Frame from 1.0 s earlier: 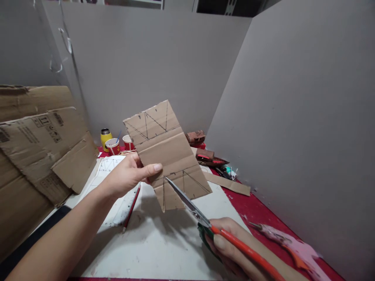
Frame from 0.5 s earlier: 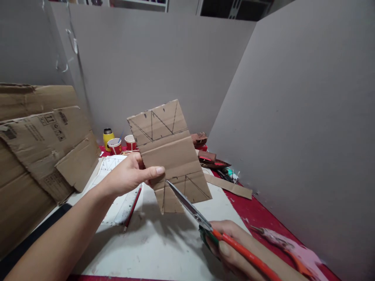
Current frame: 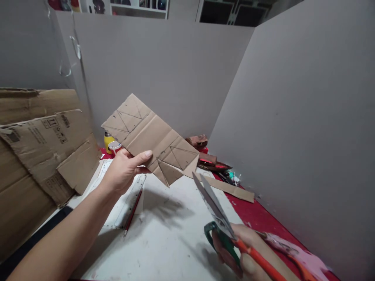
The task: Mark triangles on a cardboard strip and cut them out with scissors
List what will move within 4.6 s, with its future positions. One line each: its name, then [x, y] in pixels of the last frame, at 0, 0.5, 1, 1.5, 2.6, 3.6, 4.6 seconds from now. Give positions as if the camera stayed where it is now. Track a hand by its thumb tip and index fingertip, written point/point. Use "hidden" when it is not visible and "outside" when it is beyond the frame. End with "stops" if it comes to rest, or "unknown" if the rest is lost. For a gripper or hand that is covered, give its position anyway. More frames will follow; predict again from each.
cardboard strip marked with triangles: [150, 140] [163, 145] [170, 152] [172, 154] [172, 154] [172, 157] [190, 178]
scissors with red and green handles: [230, 233] [210, 221] [212, 222] [209, 224] [214, 225] [214, 225] [216, 240]
small triangular cardboard offcut: hidden hidden [192, 187] [195, 187] [202, 182] [202, 183] [212, 217]
left hand: [157, 152]/[141, 156] [167, 161]/[147, 171] [174, 164]/[169, 167] [174, 167]/[164, 178] [170, 170]/[160, 173] [166, 173]/[163, 171] [195, 194]/[181, 203]
right hand: [236, 254]/[224, 260] [212, 236]/[217, 252] [212, 236]/[214, 249] [204, 238]/[211, 248] [205, 243]/[214, 245] [198, 239]/[219, 243] [209, 223]/[197, 208]

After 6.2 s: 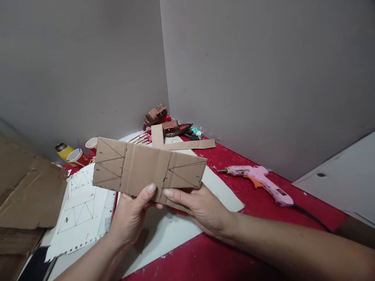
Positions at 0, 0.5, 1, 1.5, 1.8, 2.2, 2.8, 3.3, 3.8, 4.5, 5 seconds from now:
cardboard strip marked with triangles: [146, 170] [148, 171] [149, 172] [153, 173] [142, 165] [90, 150] [9, 151] [67, 158] [89, 161] [94, 163] [87, 163]
scissors with red and green handles: [173, 212] [173, 212] [173, 212] [173, 212] [173, 212] [161, 195] [172, 191] [168, 200] [168, 209] [171, 206] [173, 205]
left hand: [157, 183]/[152, 170] [157, 186]/[154, 181] [158, 185]/[154, 172] [158, 186]/[154, 197] [146, 179]/[143, 181] [103, 163]/[97, 176] [30, 170]/[37, 185] [73, 178]/[82, 170] [97, 182]/[100, 193] [94, 182]/[104, 157] [90, 183]/[104, 169]
right hand: [163, 192]/[158, 169] [166, 195]/[158, 173] [166, 194]/[158, 172] [168, 198]/[162, 179] [162, 195]/[161, 191] [182, 202]/[174, 195] [173, 206]/[182, 201] [175, 224]/[173, 207] [172, 226]/[176, 222] [175, 225]/[176, 216] [178, 225]/[177, 214]

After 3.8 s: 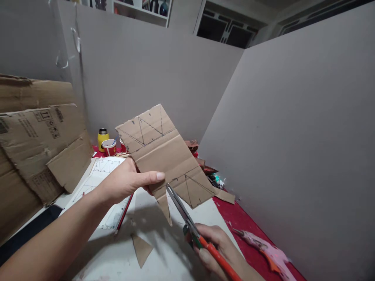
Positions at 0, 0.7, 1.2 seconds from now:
left hand: [166, 176]/[157, 185] [166, 175]/[169, 160] [168, 175]/[169, 168]

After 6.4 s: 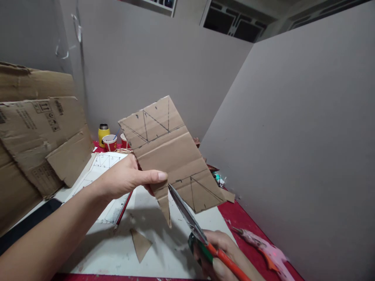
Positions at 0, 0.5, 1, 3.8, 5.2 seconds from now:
cardboard strip marked with triangles: [169, 156] [168, 160] [160, 143] [161, 147] [169, 155]
scissors with red and green handles: hidden hidden [209, 239] [196, 234] [200, 233]
left hand: [167, 178]/[161, 179] [163, 185]/[138, 183] [163, 163]/[154, 163] [163, 167]/[150, 171] [168, 175]/[160, 179]

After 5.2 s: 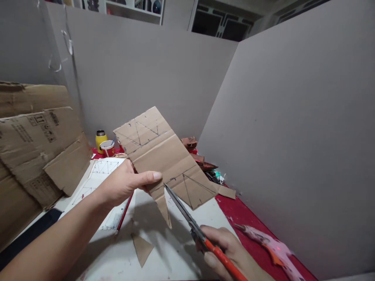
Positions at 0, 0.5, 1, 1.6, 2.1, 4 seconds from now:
cardboard strip marked with triangles: [161, 158] [163, 158] [155, 152] [152, 141] [184, 169] [192, 179]
scissors with red and green handles: [199, 233] [202, 239] [189, 225] [177, 213] hidden [253, 228]
left hand: [161, 177]/[154, 182] [161, 178]/[162, 173] [156, 172]/[150, 172] [158, 165]/[137, 178] [186, 188]/[181, 187] unknown
right hand: [201, 254]/[201, 258] [208, 256]/[214, 267] unknown

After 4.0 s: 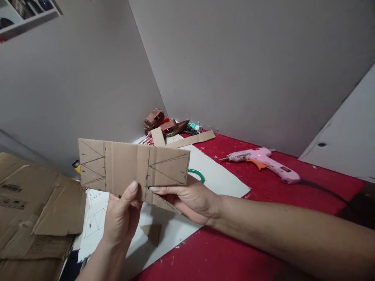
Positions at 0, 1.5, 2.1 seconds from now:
cardboard strip marked with triangles: [130, 169] [109, 164] [73, 165]
scissors with red and green handles: [196, 174] hidden [169, 186]
right hand: [150, 190]/[145, 172] [150, 174]/[155, 192] [188, 190]/[180, 190]

